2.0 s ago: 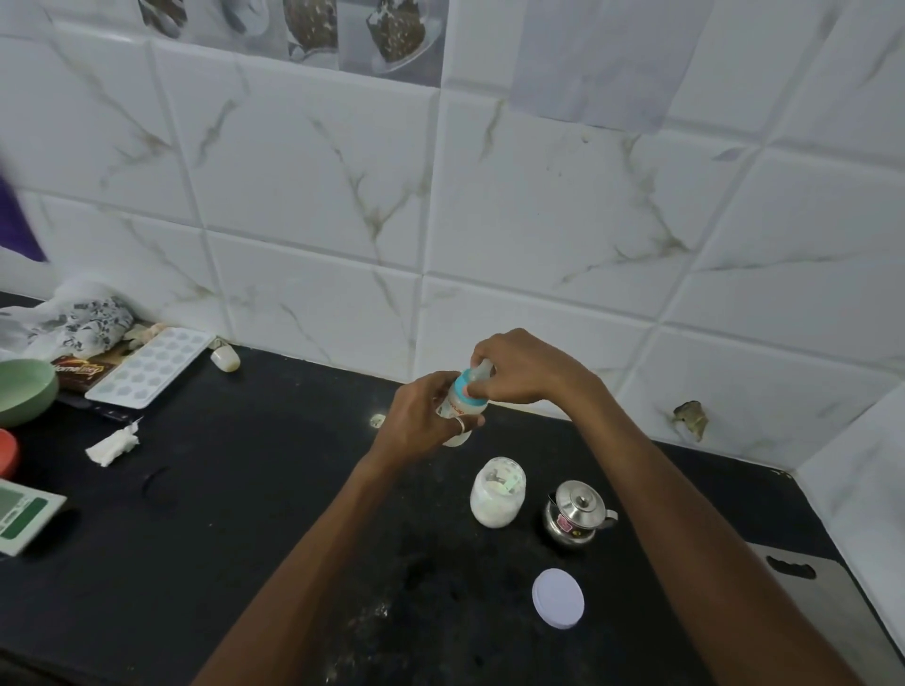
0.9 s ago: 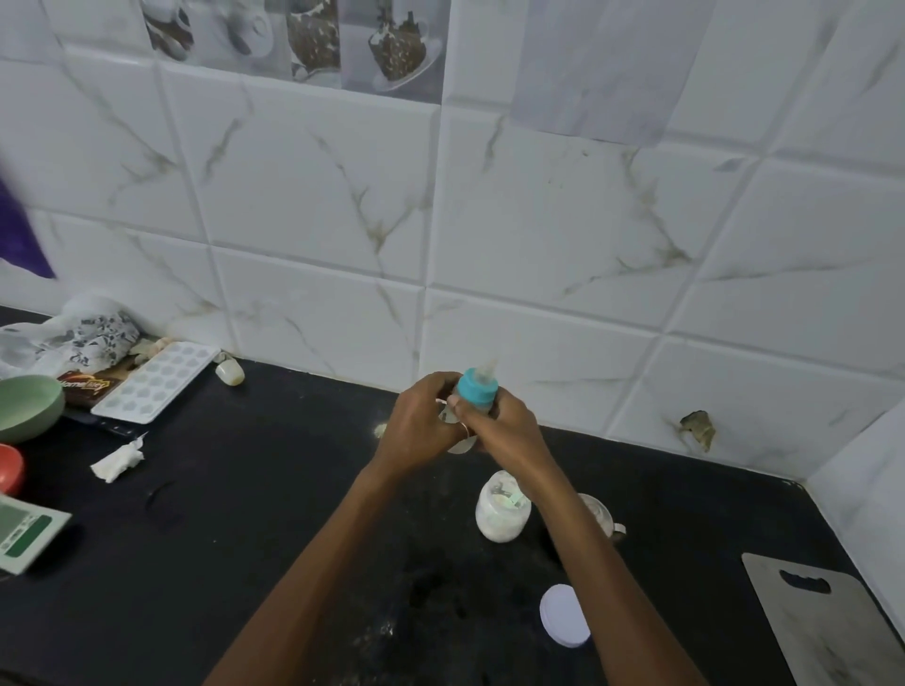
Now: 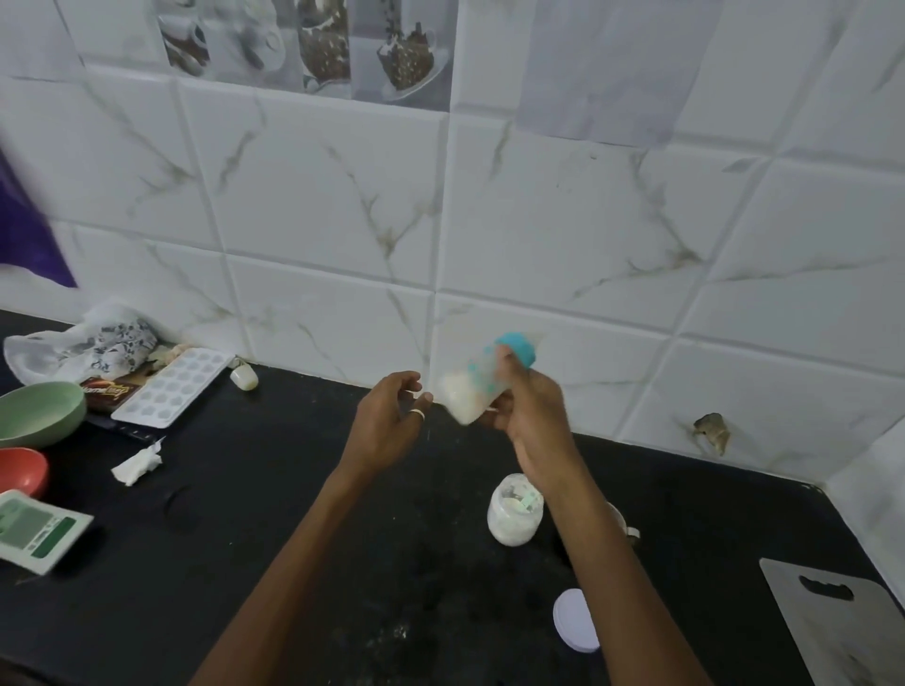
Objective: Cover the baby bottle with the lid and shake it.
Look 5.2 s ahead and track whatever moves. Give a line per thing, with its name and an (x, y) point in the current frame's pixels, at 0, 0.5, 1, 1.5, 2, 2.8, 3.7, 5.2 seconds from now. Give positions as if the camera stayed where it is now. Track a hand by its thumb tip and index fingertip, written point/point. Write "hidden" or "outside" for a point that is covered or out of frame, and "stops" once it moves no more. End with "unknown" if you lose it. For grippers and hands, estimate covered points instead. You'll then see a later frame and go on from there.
baby bottle with blue cap: (486, 379) (525, 349) (486, 382) (547, 339) (489, 377) (529, 357) (581, 332) (506, 370)
left hand: (423, 402)/(414, 377) (431, 396)/(423, 375) (432, 404)/(430, 374) (436, 372)/(428, 355) (437, 370)/(416, 339) (440, 378)/(422, 348) (444, 376)/(425, 345) (449, 378)/(432, 343)
right hand: (501, 350)/(486, 360) (539, 327)/(522, 334) (492, 352)/(490, 362) (562, 318)/(547, 328) (500, 348)/(495, 356) (549, 332)/(525, 341) (602, 316)/(574, 318) (525, 338)/(508, 347)

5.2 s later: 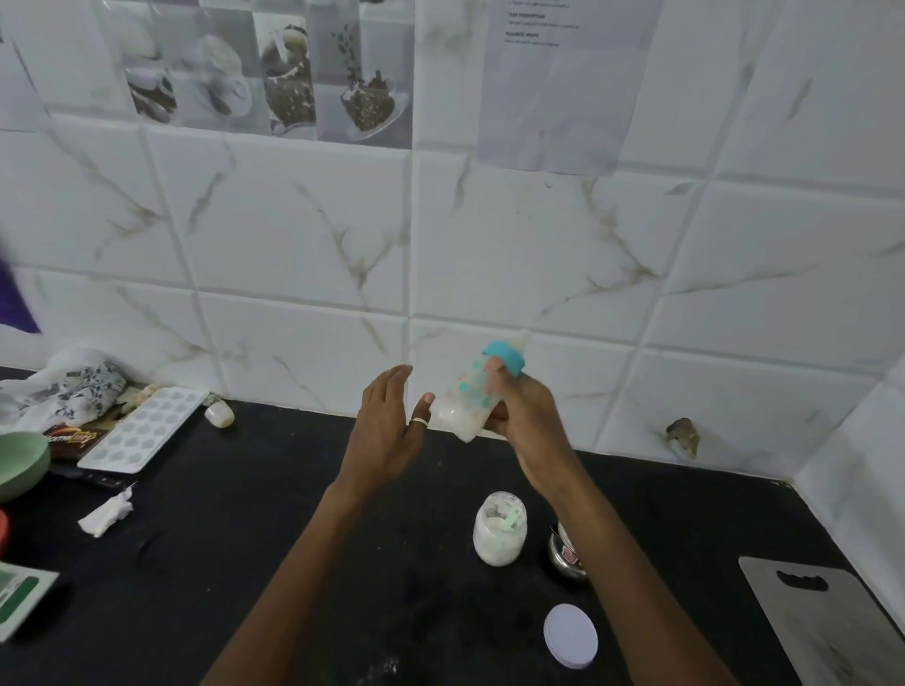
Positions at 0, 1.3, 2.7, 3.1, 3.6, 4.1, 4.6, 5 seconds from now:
baby bottle with blue cap: (478, 390) (525, 363) (539, 348) (533, 355) (497, 376) (546, 345) (582, 334) (572, 334)
right hand: (493, 358)/(479, 367) (546, 338)/(521, 346) (554, 326)/(527, 333) (553, 331)/(524, 336) (523, 344)/(500, 351) (568, 324)/(538, 328) (610, 319)/(579, 318) (600, 319)/(569, 317)

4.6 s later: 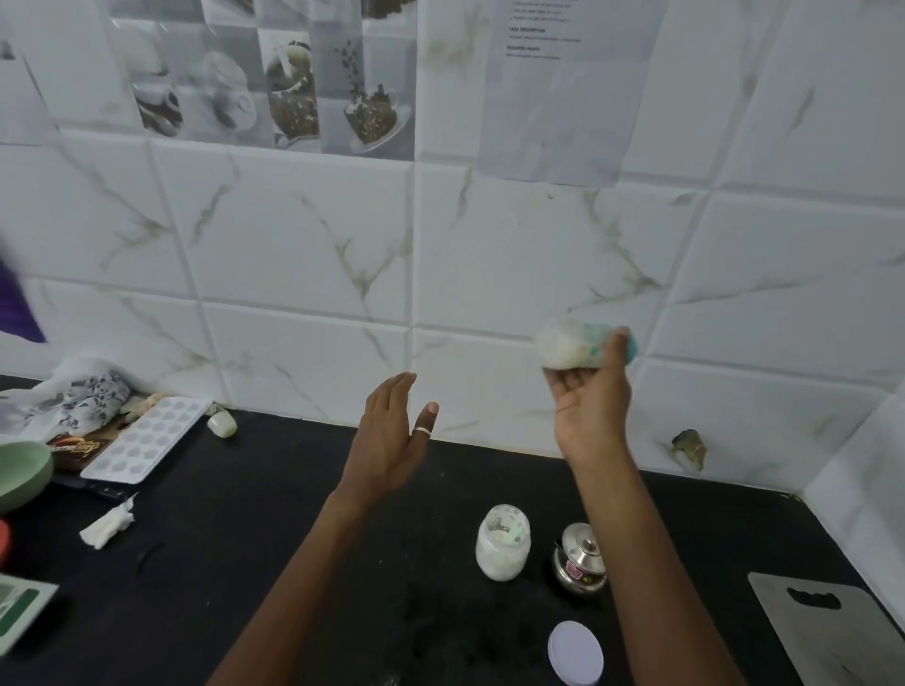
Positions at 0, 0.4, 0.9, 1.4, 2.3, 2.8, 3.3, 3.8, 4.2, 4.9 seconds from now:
baby bottle with blue cap: (584, 347) (574, 346) (546, 356) (481, 394) (554, 357) (536, 361) (491, 395) (538, 368) (534, 373) (496, 406)
left hand: (430, 406)/(411, 375) (430, 406)/(410, 375) (429, 404)/(410, 375) (429, 410)/(412, 375) (431, 405)/(412, 375) (431, 403)/(410, 373) (434, 404)/(415, 373) (435, 404)/(415, 372) (429, 406)/(410, 374) (439, 399)/(446, 386)
right hand: (612, 331)/(581, 330) (602, 331)/(571, 329) (573, 336)/(539, 337) (506, 360)/(482, 368) (576, 337)/(546, 339) (552, 333)/(525, 344) (512, 361)/(490, 373) (561, 342)/(531, 349) (558, 345)/(528, 350) (502, 382)/(501, 381)

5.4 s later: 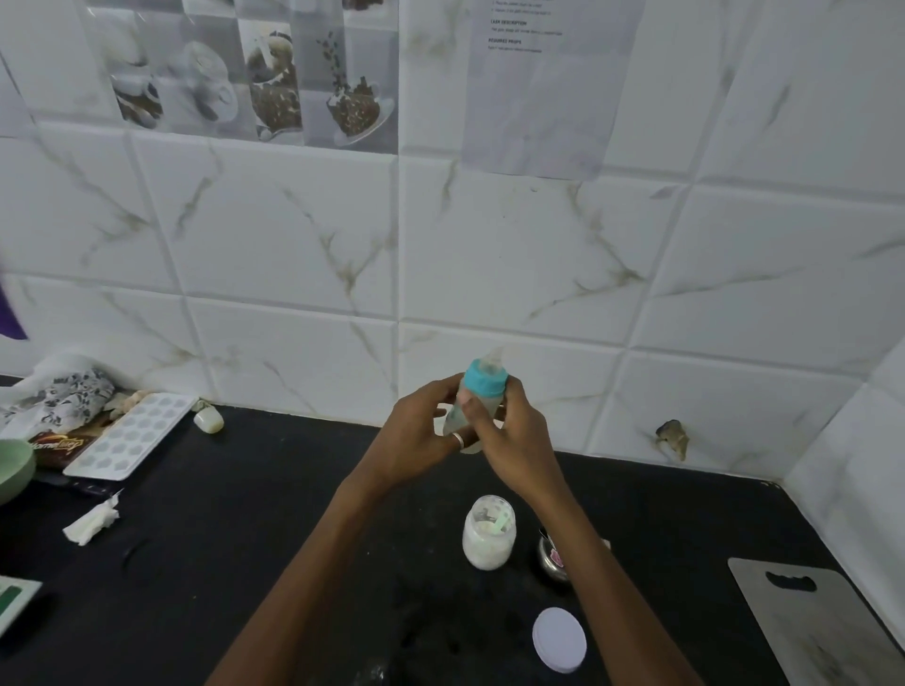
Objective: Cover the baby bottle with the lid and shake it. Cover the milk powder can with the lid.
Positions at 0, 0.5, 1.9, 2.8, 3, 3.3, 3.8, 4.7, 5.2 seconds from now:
baby bottle with blue cap: (477, 400) (474, 454) (388, 520) stops
round lavender-white can lid: (559, 639) (559, 639) (559, 639) (559, 639) (559, 639) (556, 636) (549, 612) (487, 510) (490, 510)
left hand: (472, 431)/(474, 376) (468, 485)/(464, 434) (384, 538)/(384, 501) (461, 626)/(444, 577) (508, 639)/(486, 586) (521, 645)/(497, 591) (506, 628)/(481, 578) (497, 549)/(483, 498) (500, 552)/(484, 502)
right hand: (468, 392)/(484, 373) (452, 466)/(473, 436) (377, 540)/(392, 504) (454, 586)/(465, 562) (525, 622)/(536, 598) (539, 644)/(556, 599) (532, 628)/(547, 589) (475, 529)/(483, 483) (477, 528)/(484, 482)

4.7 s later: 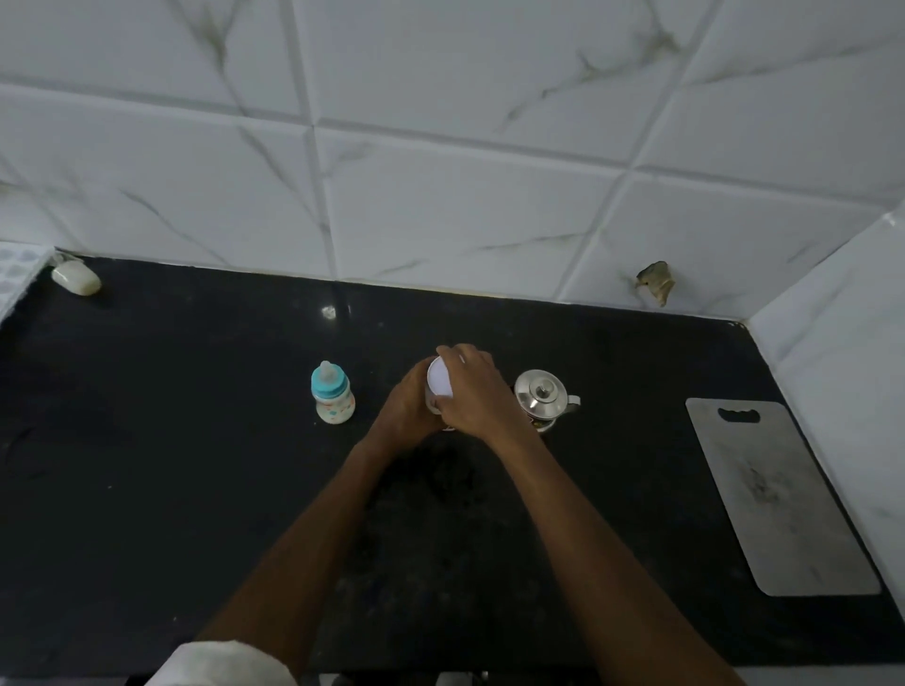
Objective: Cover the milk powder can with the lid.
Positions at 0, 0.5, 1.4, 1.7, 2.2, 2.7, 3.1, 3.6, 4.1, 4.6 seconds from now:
right hand: (435, 398)/(442, 346) (436, 397)/(444, 345) (435, 387)/(458, 353) (433, 399)/(452, 341) (437, 398)/(451, 352) (453, 409)/(432, 360) (430, 392)/(453, 343) (429, 383)/(457, 357) (459, 406)/(434, 355) (451, 408)/(440, 351)

